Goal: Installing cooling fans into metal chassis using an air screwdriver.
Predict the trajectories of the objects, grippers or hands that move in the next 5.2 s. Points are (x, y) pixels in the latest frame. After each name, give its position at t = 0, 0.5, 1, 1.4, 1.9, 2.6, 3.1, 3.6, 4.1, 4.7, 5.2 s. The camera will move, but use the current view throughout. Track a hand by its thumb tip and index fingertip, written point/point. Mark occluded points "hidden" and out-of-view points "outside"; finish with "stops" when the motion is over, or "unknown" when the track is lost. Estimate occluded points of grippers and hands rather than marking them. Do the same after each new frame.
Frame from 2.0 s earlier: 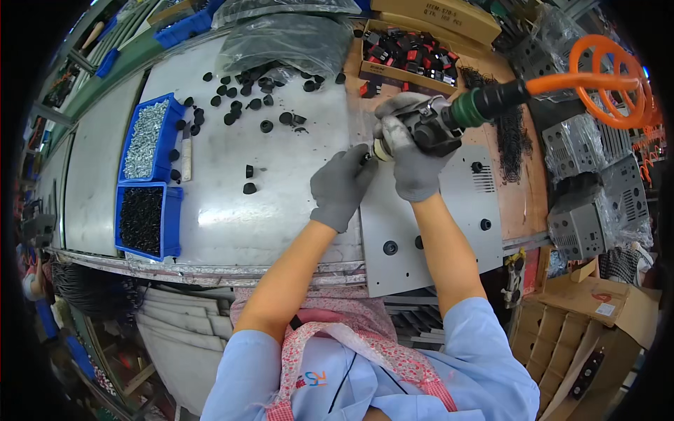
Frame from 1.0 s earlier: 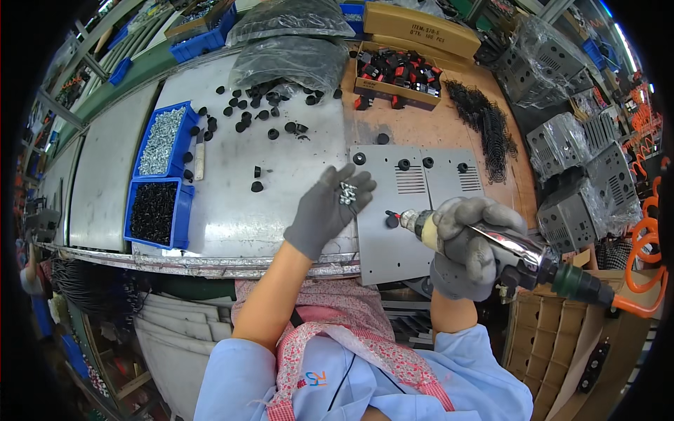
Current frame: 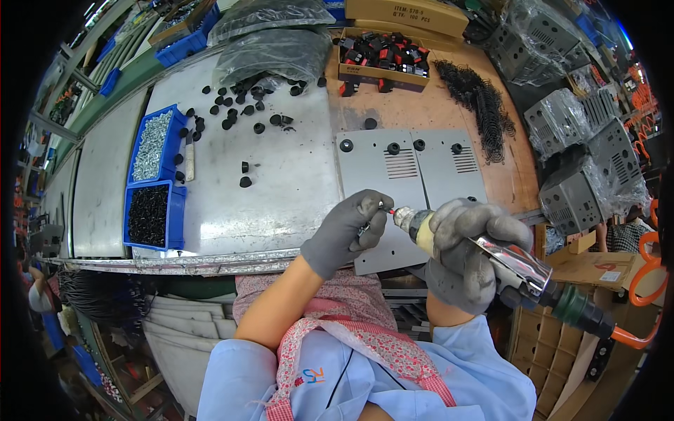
air screwdriver: (497, 261) (497, 261) (517, 230) (506, 157) (459, 107) (531, 216) (536, 243) (527, 252) (542, 230) (491, 132) (473, 115)
handful of silver screws: (363, 227) hidden hidden hidden hidden (380, 154) (390, 207) (394, 214) hidden hidden hidden
left hand: (372, 199)/(388, 206) (374, 190)/(387, 211) (397, 175)/(387, 168) (407, 151)/(400, 142) (408, 149)/(402, 145) (370, 128)/(390, 134) (400, 177)/(406, 187) (406, 174)/(410, 195) (416, 160)/(405, 143) (424, 151)/(419, 142) (423, 150)/(418, 143)
right hand: (488, 295)/(503, 222) (483, 286)/(504, 227) (508, 238)/(529, 187) (474, 131)/(482, 114) (423, 103)/(433, 91) (500, 198)/(518, 171) (511, 236)/(527, 198) (503, 263)/(525, 213) (542, 241)/(558, 198) (462, 113)/(472, 103) (438, 108)/(448, 98)

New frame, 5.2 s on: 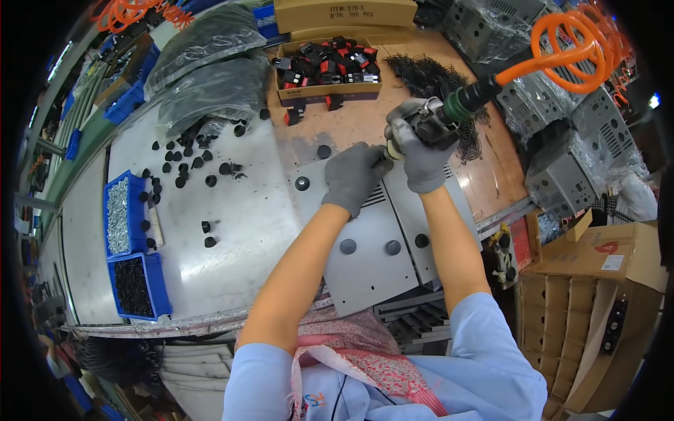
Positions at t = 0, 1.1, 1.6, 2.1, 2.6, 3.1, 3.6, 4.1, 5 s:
air screwdriver: (435, 122) (530, 320) (529, 309) (555, 270) (538, 181) (492, 116) (496, 128) (551, 294) (540, 339)
handful of silver screws: hidden (382, 252) (381, 258) hidden hidden hidden hidden (410, 188) (422, 273)
left hand: (388, 165)/(381, 157) (387, 225)/(398, 225) (393, 224)/(400, 235) (410, 178)/(403, 154) (436, 151)/(428, 144) (436, 150)/(429, 145) (434, 150)/(429, 141) (399, 157)/(421, 163) (429, 232)/(443, 253)
right hand: (392, 122)/(402, 107) (502, 329)/(534, 272) (511, 335)/(528, 268) (542, 266)/(565, 229) (512, 153)/(524, 137) (461, 103)/(474, 92) (470, 116)/(477, 105) (529, 303)/(561, 262) (525, 370)/(545, 315)

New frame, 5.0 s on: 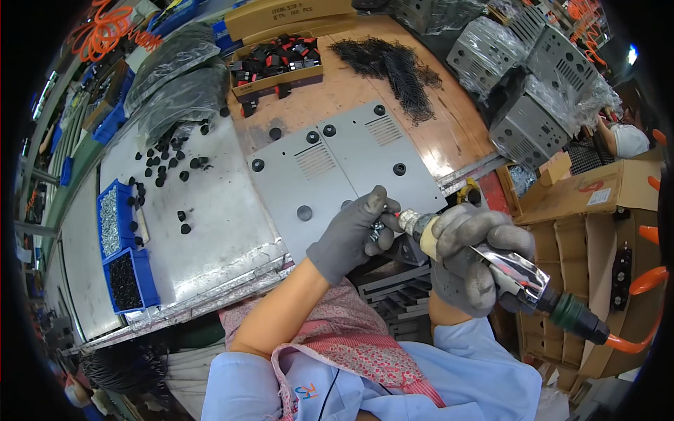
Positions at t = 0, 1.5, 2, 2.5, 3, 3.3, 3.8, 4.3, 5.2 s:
air screwdriver: (499, 267) (510, 193) (536, 254) (506, 279) (493, 286) (497, 288) (499, 285) (491, 288) (478, 248)
handful of silver screws: (376, 229) hidden (383, 176) (367, 242) (362, 252) (363, 247) (363, 246) (362, 251) hidden
black rubber foot: (399, 168) (438, 198) stops
black rubber foot: (347, 205) (347, 205) (347, 205) (347, 205) (347, 205) (347, 205) (347, 205) (347, 205) (391, 229)
left hand: (373, 186)/(396, 208) (435, 206)/(438, 196) (383, 145)/(398, 150) (364, 211)/(385, 218) (363, 213)/(382, 239) (366, 208)/(388, 230) (369, 209)/(388, 228) (373, 214)/(388, 232) (391, 238)/(388, 222)
right hand: (487, 309)/(500, 238) (475, 180)/(488, 167) (530, 261)/(549, 214) (478, 283)/(512, 233) (477, 324)/(491, 253) (485, 326)/(502, 253) (476, 311)/(512, 246) (473, 320)/(497, 251) (437, 240)/(452, 207)

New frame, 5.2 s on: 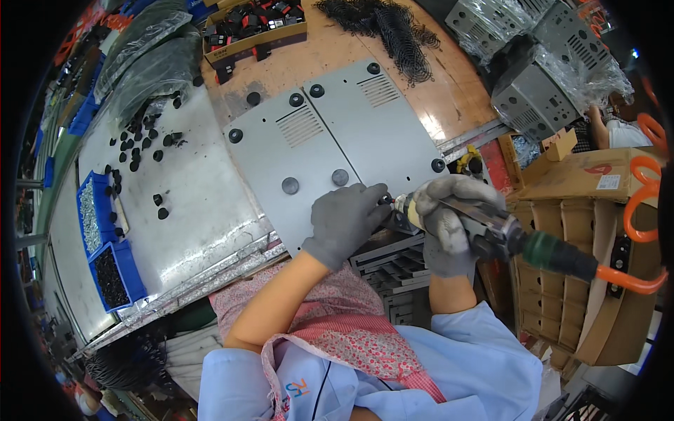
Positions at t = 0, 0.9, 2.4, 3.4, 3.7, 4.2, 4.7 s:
air screwdriver: (491, 232) (518, 264) (485, 290) (497, 252) (486, 246) (453, 238) (451, 233)
handful of silver screws: hidden (326, 180) (343, 227) hidden hidden hidden hidden
black rubber foot: (340, 178) (340, 178) (340, 178) (351, 200) (364, 209) (369, 213) hidden
left hand: (386, 210)/(382, 192) (307, 144)/(339, 143) (342, 183)/(371, 204) (353, 210)/(349, 198) (368, 219)/(365, 201) (373, 220)/(367, 209) (369, 203)/(366, 186)
right hand: (444, 220)/(461, 181) (495, 276)/(538, 219) (461, 323)/(483, 247) (473, 262)/(502, 204) (454, 251)/(473, 197) (400, 226)/(419, 199) (433, 218)/(450, 179)

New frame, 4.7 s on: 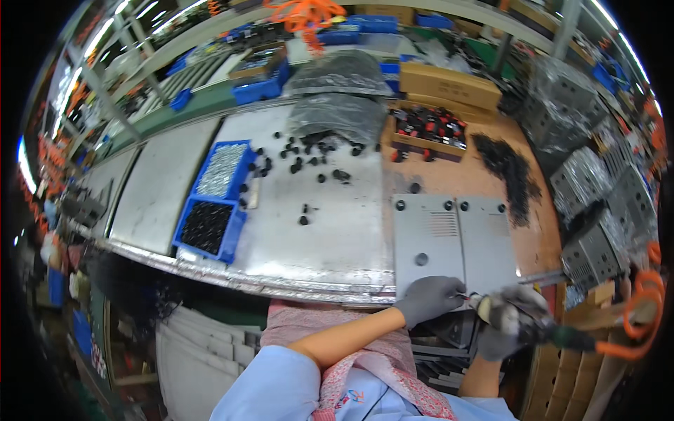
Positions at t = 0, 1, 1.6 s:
air screwdriver: (518, 321) (486, 335) (469, 379)
left hand: (461, 299)/(463, 287) (418, 295)/(429, 292) (412, 308)/(420, 315)
right hand: (513, 307)/(527, 290) (492, 340)/(505, 297) (455, 396)/(493, 347)

